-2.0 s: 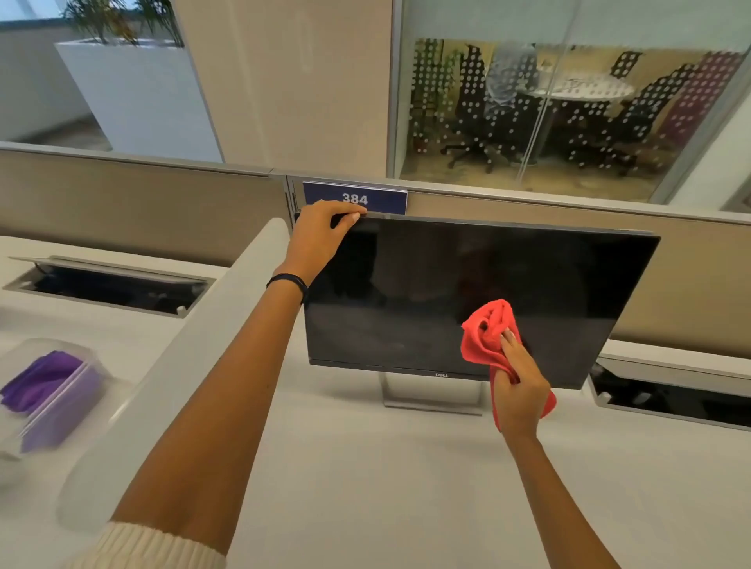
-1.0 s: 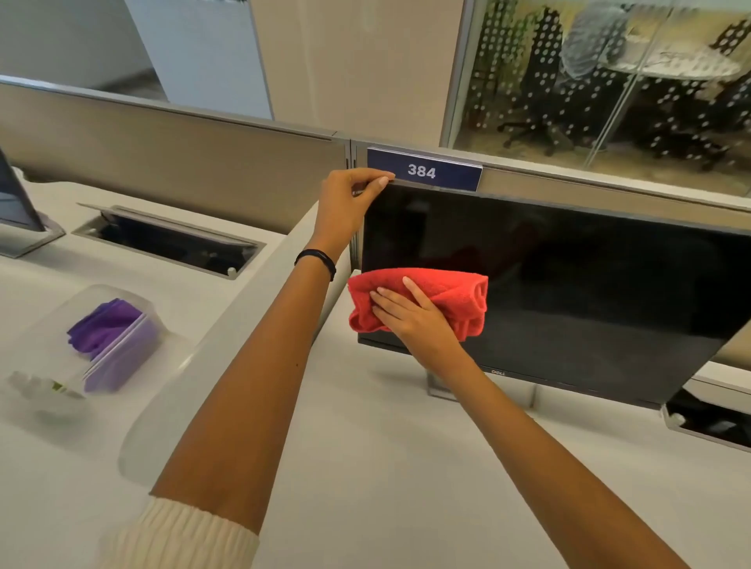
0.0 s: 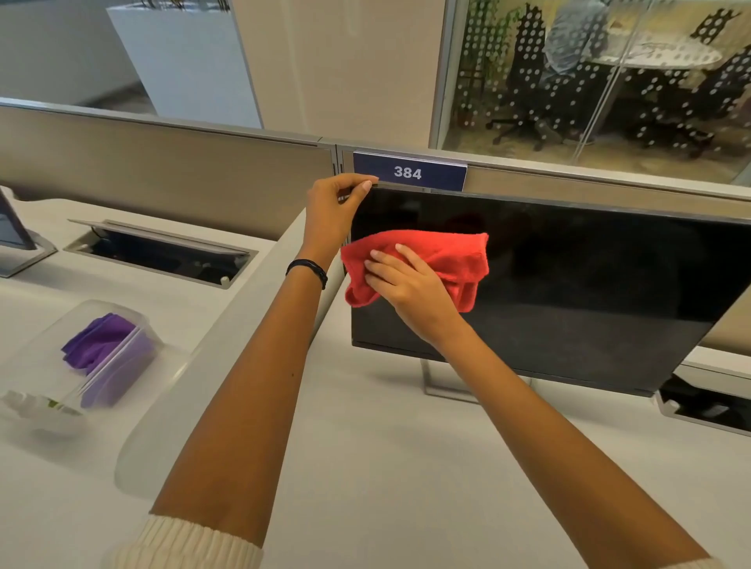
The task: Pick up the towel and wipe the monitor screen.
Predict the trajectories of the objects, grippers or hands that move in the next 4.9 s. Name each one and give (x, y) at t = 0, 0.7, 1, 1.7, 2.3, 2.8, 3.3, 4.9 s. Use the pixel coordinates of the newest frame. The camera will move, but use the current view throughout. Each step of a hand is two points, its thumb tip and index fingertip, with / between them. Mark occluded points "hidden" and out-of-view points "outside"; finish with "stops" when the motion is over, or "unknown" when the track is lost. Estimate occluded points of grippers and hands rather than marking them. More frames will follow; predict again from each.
red towel: (417, 265) (478, 360) (468, 345) (513, 356) (594, 338) (569, 381) (702, 349) (651, 366)
left hand: (367, 183)/(373, 179) (374, 183)/(374, 176) (431, 187)/(428, 176) (445, 181)/(440, 175) (484, 181)/(481, 182) (500, 187)/(501, 185) (499, 187)/(499, 181) (471, 190)/(479, 181)
right hand: (387, 289)/(371, 275) (459, 415)/(442, 391) (448, 376)/(430, 358) (504, 398)/(475, 373) (585, 339)/(563, 317) (545, 380)/(541, 364) (704, 377)/(724, 342) (633, 377)/(648, 360)

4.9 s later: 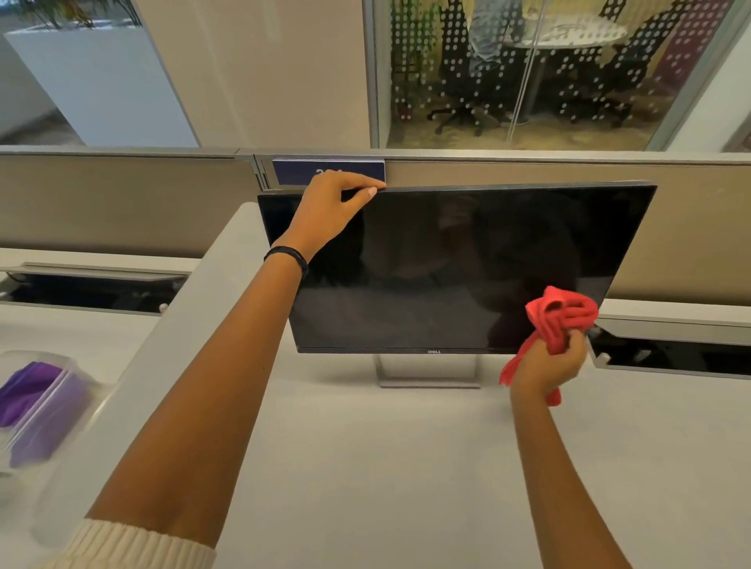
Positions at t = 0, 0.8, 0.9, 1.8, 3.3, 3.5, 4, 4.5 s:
red towel: (556, 326) (404, 330) (456, 332) (333, 352) (505, 260) (452, 266) (522, 356) (624, 241)
left hand: (372, 185)/(381, 175) (302, 208)/(310, 181) (293, 213)/(297, 184) (285, 212)/(293, 186) (380, 198)/(388, 174) (397, 194)/(404, 175) stops
right hand: (541, 338)/(554, 321) (408, 352)/(408, 330) (443, 350)/(452, 332) (313, 379)/(304, 365) (513, 278)/(507, 257) (439, 280)/(429, 267) (504, 359)/(490, 353) (629, 267)/(635, 245)

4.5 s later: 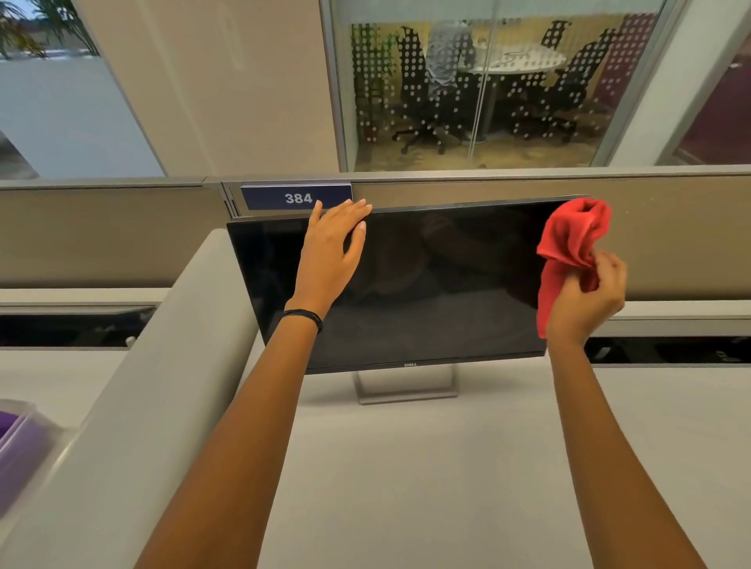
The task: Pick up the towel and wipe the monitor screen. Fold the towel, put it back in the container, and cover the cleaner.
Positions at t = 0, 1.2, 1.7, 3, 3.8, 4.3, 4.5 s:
red towel: (570, 249) (376, 378) (337, 376) (561, 384) (495, 472) (562, 548) outside
left hand: (360, 220)/(367, 200) (357, 225)/(366, 198) (359, 229)/(366, 197) (355, 228)/(365, 199) (436, 354)/(437, 355) (603, 542)/(583, 521) outside/(618, 560)
right hand: (577, 272)/(580, 252) (384, 374)/(388, 378) (292, 383)/(290, 372) (563, 382)/(566, 375) (505, 445)/(508, 433) (560, 529)/(569, 496) (600, 568)/(601, 546)

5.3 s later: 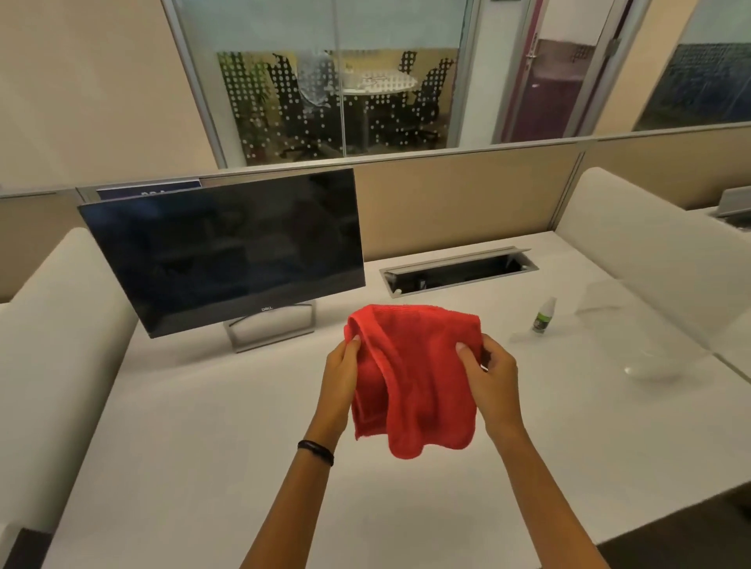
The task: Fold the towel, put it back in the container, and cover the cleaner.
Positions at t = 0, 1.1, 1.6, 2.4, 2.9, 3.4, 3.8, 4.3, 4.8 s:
red towel: (414, 375) (533, 357) (534, 326) (632, 310) (660, 300) (644, 297) (637, 307) (629, 312) (632, 314)
left hand: (360, 331)/(371, 338) (508, 343)/(461, 308) (509, 336)/(494, 311) (596, 296)/(587, 281) (622, 287)/(623, 285) (625, 296)/(621, 295) (620, 297)/(611, 287) (628, 318)/(614, 323) (622, 292)/(617, 278)
right hand: (456, 339)/(455, 340) (565, 318)/(542, 302) (570, 326)/(566, 310) (670, 298)/(671, 285) (708, 295)/(699, 286) (667, 296)/(662, 288) (652, 289)/(644, 286) (638, 314)/(630, 317) (628, 317)/(618, 313)

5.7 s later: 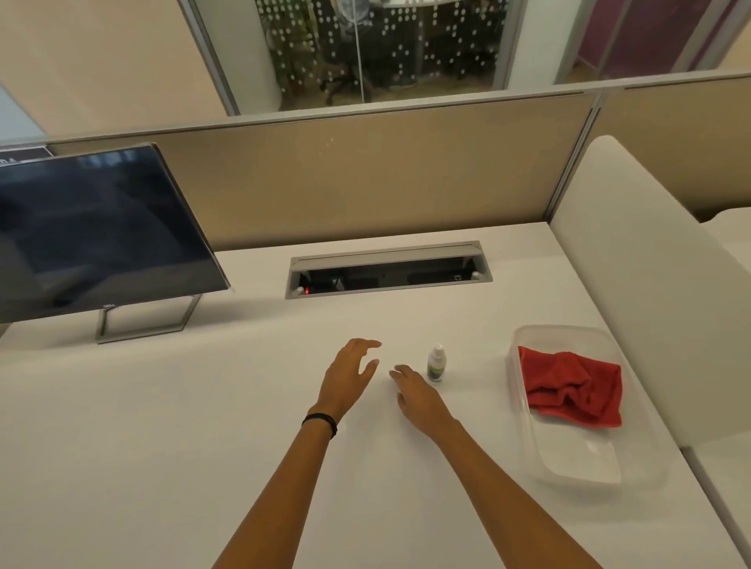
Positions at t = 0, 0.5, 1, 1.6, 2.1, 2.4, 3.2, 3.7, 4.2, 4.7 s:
small cleaner spray bottle: (437, 364) (437, 364) (434, 361) (440, 351) (459, 342) (462, 339) (518, 368) (607, 411) (595, 443) (594, 445)
small clear bottle cap: (405, 381) (410, 381) (443, 345) (452, 330) (479, 324) (479, 320) (537, 342) (629, 392) (610, 426) (600, 427)
left hand: (377, 359)/(380, 345) (387, 357)/(397, 342) (447, 374)/(438, 353) (444, 360)/(445, 347) (463, 352)/(465, 336) (464, 351)/(468, 335) (529, 378)/(527, 356) (593, 418)/(595, 390) (537, 412)/(530, 393) (537, 423)/(522, 397)
right hand: (400, 386)/(392, 364) (404, 385)/(403, 372) (440, 354)/(444, 338) (440, 354)/(452, 319) (457, 341)/(479, 314) (461, 333)/(479, 311) (520, 364)/(537, 330) (589, 402)/(618, 370) (581, 438)/(599, 398) (572, 446)/(593, 394)

